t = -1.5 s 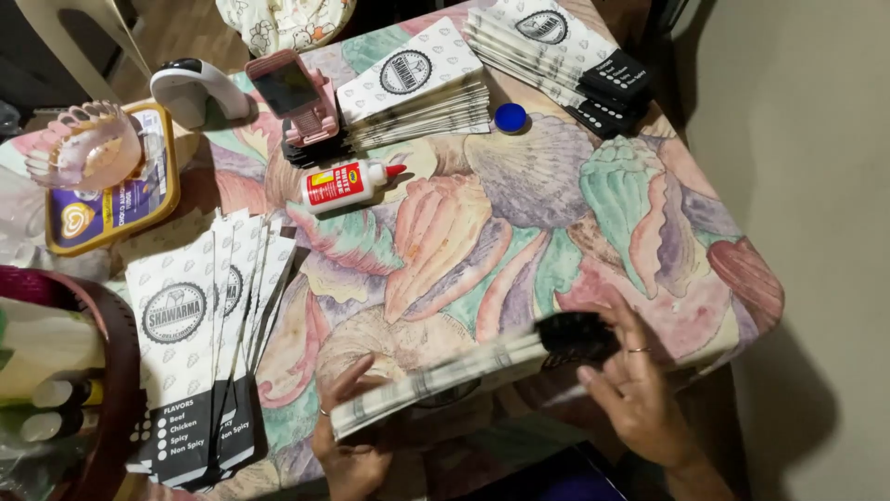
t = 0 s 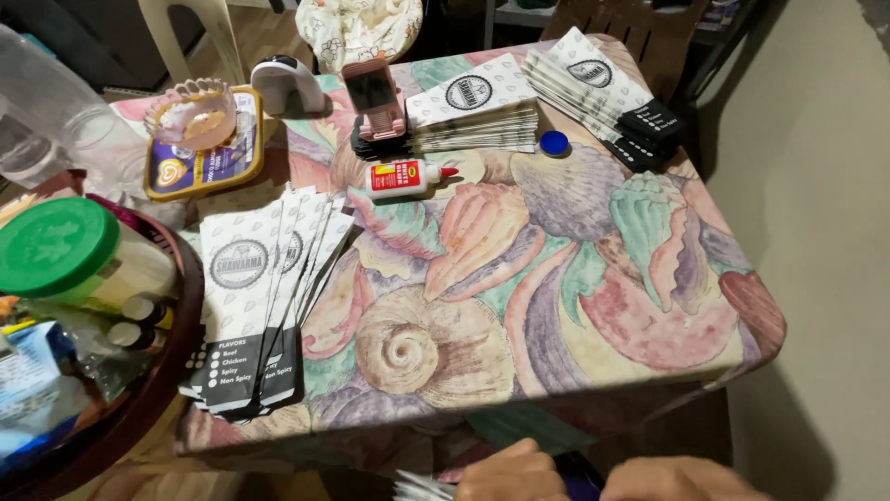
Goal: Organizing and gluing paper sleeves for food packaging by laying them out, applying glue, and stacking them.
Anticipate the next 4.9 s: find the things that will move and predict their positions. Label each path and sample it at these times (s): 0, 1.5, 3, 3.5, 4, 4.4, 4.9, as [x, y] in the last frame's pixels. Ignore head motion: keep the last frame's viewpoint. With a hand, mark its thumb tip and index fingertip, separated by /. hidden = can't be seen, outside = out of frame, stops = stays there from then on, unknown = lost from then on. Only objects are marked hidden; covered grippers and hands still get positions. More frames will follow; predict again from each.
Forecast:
bundle of shawarma paper sleeves: [428, 487] [558, 459] [593, 236] [606, 93] stops
shawarma paper sleeve: hidden hidden hidden hidden [372, 282] [470, 298] [539, 269]
shawarma paper sleeve: hidden hidden hidden hidden [325, 283] [391, 295] [401, 300]
left hand: [502, 458]/[498, 471] [550, 434]/[542, 437] [296, 343]/[279, 333] [273, 352]/[239, 317] [440, 358]/[387, 312] [435, 390]/[423, 344] [523, 397]/[529, 360]
right hand: [616, 477]/outside [564, 448]/[576, 443] [681, 235]/[691, 222] unknown

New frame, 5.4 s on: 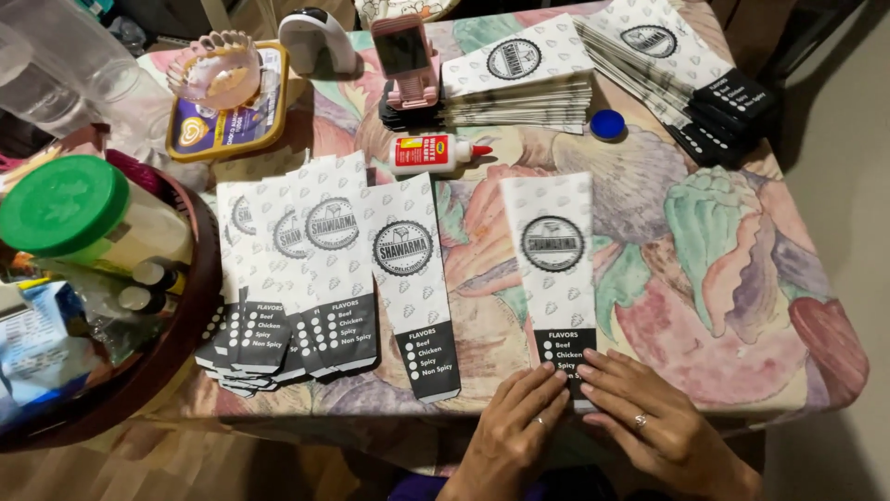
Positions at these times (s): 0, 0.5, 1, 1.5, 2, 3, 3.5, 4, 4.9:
shawarma paper sleeve: [556, 283] [559, 283] [555, 286] [636, 276] [763, 267] [752, 265] [768, 263] [795, 266] [796, 268]
shawarma paper sleeve: [412, 283] [412, 283] [412, 283] [410, 279] [541, 280] [540, 282] [578, 274] [721, 270] [725, 272]
left hand: [556, 410]/[569, 390] [570, 411]/[569, 399] [544, 403]/[567, 393] [486, 386]/[460, 338] [582, 423]/[578, 360] [544, 401]/[553, 383] [566, 413]/[595, 356] [734, 388]/[736, 348] [525, 336]/[533, 290]
right hand: [587, 419]/[579, 390] [588, 415]/[587, 403] [600, 400]/[589, 397] [658, 399]/[648, 371] [758, 374]/[748, 359] [572, 397]/[577, 397] [764, 373]/[760, 359] [820, 376]/[819, 353] [800, 375]/[801, 346]

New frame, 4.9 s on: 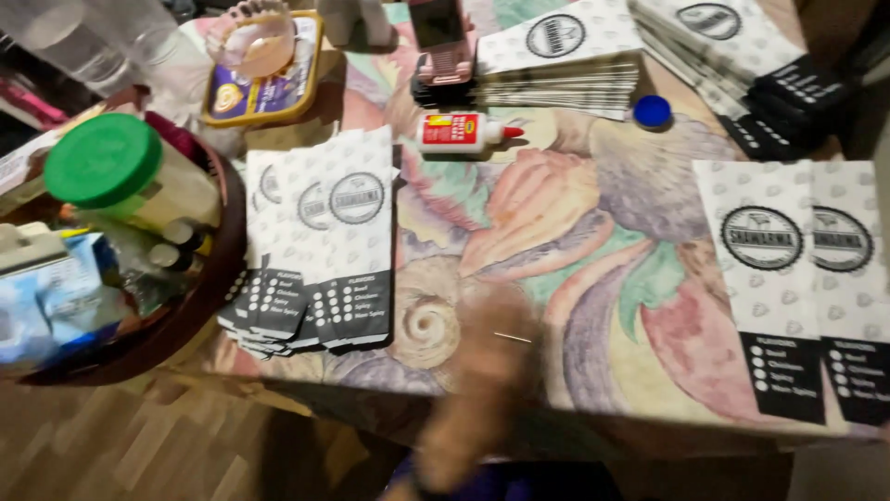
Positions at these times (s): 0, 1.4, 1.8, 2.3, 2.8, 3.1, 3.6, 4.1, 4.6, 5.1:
shawarma paper sleeve: [355, 234] [607, 273] [608, 274] [608, 272] [607, 273] [619, 269] [692, 275] [699, 282] stops
shawarma paper sleeve: hidden [474, 260] [474, 260] [474, 260] [474, 260] [474, 260] [474, 260] [474, 260] [438, 271] [415, 270]
left hand: [538, 328]/[551, 281] [589, 405]/[600, 390] [596, 403]/[599, 395] [573, 406]/[603, 384] [581, 399]/[616, 366] [605, 402]/[635, 354] [717, 406]/[722, 360] [667, 395]/[673, 354] [458, 369]/[447, 318] [503, 406]/[518, 374]
right hand: [839, 400]/[844, 369] [616, 416]/[619, 398] [621, 414]/[621, 400] [622, 392]/[627, 391] [640, 397]/[632, 395] [766, 412]/[770, 389] [777, 413]/[777, 389] [786, 409]/[791, 386] [544, 415]/[540, 372] [531, 410]/[522, 379]

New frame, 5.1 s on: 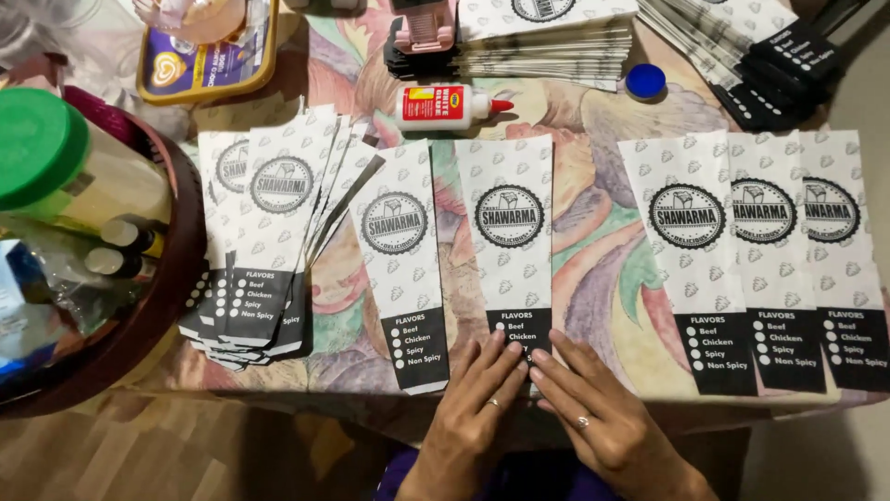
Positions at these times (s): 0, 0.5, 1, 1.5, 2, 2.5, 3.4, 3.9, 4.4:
shawarma paper sleeve: [513, 257] [513, 260] [512, 259] [534, 252] [635, 257] [650, 259] [633, 261] stops
shawarma paper sleeve: [402, 262] [402, 262] [402, 262] [402, 262] [402, 262] [402, 262] [508, 262] stops
left hand: [513, 403]/[528, 368] [520, 400]/[518, 382] [525, 379]/[522, 368] [504, 400]/[549, 343] [629, 386]/[657, 352] [634, 382]/[670, 346] [518, 404]/[513, 382] [512, 382]/[506, 378] [489, 390]/[511, 343]
right hand: [542, 404]/[533, 373] [546, 401]/[543, 386] [540, 377]/[543, 372] [651, 371]/[640, 352] [714, 383]/[728, 354] [717, 382]/[733, 357] [534, 407]/[535, 384] [532, 386]/[536, 386] [591, 387]/[576, 373]

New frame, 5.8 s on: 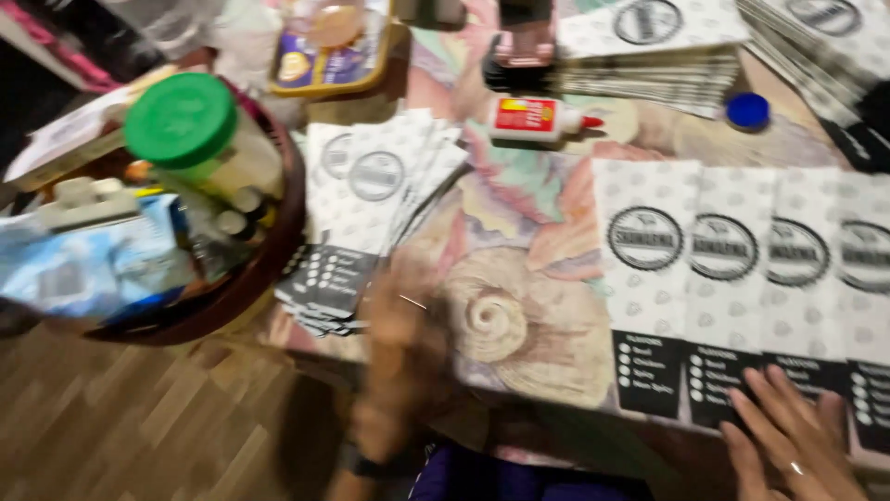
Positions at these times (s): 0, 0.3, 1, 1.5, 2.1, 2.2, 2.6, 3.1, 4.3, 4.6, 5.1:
shawarma paper sleeve: [367, 206] [397, 222] [550, 277] [582, 278] stops
shawarma paper sleeve: hidden hidden [382, 219] [382, 219] [382, 219] [382, 219] [382, 219] [382, 219] [371, 201] [463, 244] [545, 262]
left hand: [436, 309]/[432, 281] [388, 286]/[361, 242] [529, 384]/[530, 345] [585, 410]/[581, 371] [568, 406]/[573, 393] [571, 399]/[571, 390] [540, 399]/[571, 377] [547, 409]/[581, 376] [376, 281]/[367, 279] [480, 345]/[478, 316] [545, 362]/[545, 339]
right hand: [729, 429]/[736, 389] [713, 423]/[718, 387] [550, 416]/[546, 371] [594, 425]/[597, 370] [589, 414]/[589, 401] [587, 409]/[590, 403] [609, 401]/[601, 391] [637, 415]/[635, 385] [572, 402]/[569, 385] [573, 401]/[569, 385] [580, 401]/[570, 381]

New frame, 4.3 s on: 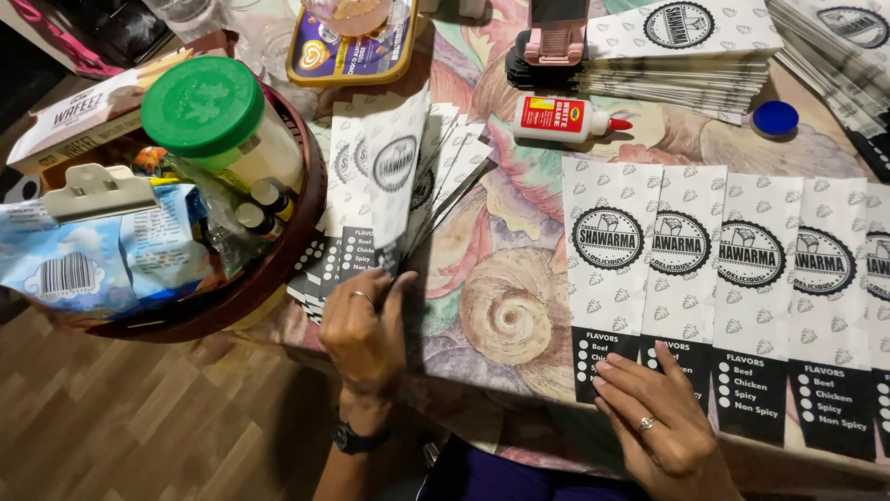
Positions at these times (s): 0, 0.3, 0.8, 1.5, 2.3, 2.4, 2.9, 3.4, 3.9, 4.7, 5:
shawarma paper sleeve: [392, 195] [493, 241] [571, 262] [553, 263] stops
shawarma paper sleeve: hidden [378, 193] [378, 193] [378, 193] [378, 193] [378, 193] [378, 193] [378, 193] [378, 193] [379, 195] [393, 202]
left hand: [396, 277]/[387, 276] [511, 345]/[510, 316] [572, 363]/[573, 340] [539, 343]/[545, 299] [535, 397]/[541, 379] [534, 397]/[541, 380] [535, 382]/[533, 374] [535, 369]/[531, 364] [463, 361]/[486, 339] [377, 279]/[379, 284] [400, 268]/[384, 272]
right hand: [599, 404]/[597, 387] [599, 403]/[597, 387] [606, 403]/[598, 383] [601, 404]/[597, 378] [548, 404]/[555, 385] [549, 404]/[554, 387] [547, 398]/[554, 384] [552, 382]/[559, 385] [560, 384]/[558, 380] [558, 392]/[554, 380] [560, 392]/[554, 379]

